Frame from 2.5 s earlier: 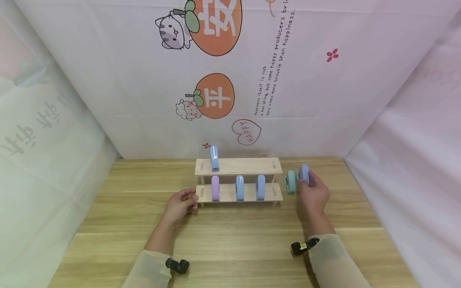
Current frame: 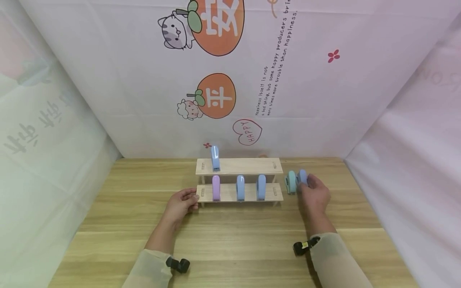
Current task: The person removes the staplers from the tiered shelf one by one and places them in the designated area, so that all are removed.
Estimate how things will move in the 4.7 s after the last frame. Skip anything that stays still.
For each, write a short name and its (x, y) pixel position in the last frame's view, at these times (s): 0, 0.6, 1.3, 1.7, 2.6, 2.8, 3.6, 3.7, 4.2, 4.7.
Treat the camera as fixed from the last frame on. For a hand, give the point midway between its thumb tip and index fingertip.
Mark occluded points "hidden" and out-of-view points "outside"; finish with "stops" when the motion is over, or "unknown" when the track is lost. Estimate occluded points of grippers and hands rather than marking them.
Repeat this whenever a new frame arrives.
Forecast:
right hand: (310, 180) (312, 175) (310, 169) (307, 167) (296, 163) (293, 164) (283, 162) (283, 162) (280, 161) (275, 160)

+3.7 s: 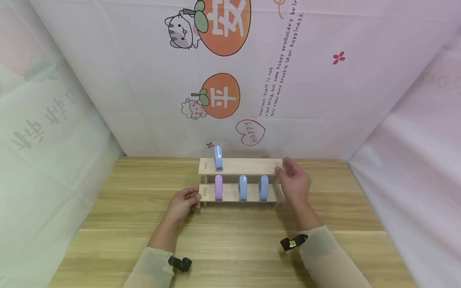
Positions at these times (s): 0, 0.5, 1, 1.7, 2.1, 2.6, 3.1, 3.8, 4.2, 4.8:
right hand: (286, 163) (283, 162) (278, 161) (270, 161) (265, 161) (260, 161) (254, 161) (246, 161) (242, 161) (235, 160)

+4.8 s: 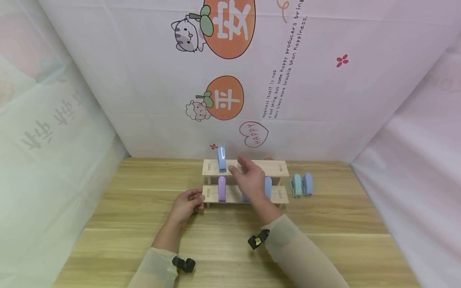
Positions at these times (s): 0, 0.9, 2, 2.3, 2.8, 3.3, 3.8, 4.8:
blue stapler: (222, 159) (222, 159) (222, 158) (221, 158) (222, 157) (222, 157) (225, 156) (244, 155)
right hand: (239, 161) (230, 160) (224, 157) (225, 157) (225, 156) (226, 155) (230, 154) (249, 153)

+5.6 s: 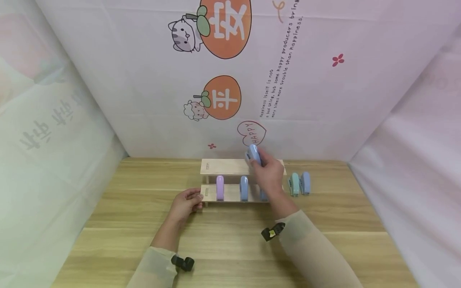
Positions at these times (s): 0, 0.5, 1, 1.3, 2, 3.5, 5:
blue stapler: (254, 155) (262, 156) (270, 156) (273, 157) (286, 157) (306, 163) (319, 173)
right hand: (259, 153) (268, 154) (275, 154) (280, 155) (292, 156) (312, 163) (325, 172)

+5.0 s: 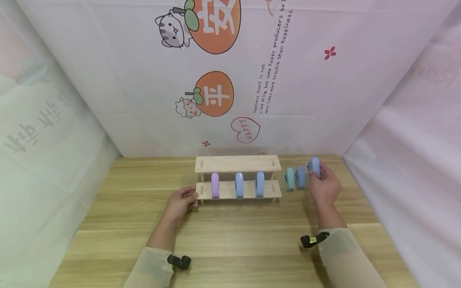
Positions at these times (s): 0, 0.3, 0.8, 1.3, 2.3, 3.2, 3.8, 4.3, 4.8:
right hand: (320, 167) (321, 168) (321, 171) (319, 174) (317, 176) (322, 173) (319, 173) (310, 174) (301, 177)

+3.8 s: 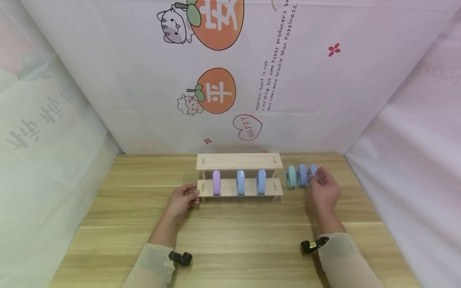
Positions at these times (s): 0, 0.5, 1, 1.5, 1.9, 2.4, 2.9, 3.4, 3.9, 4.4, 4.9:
right hand: (321, 171) (312, 172) (303, 175) (297, 176) (291, 179) (283, 181) (275, 183) (269, 182) stops

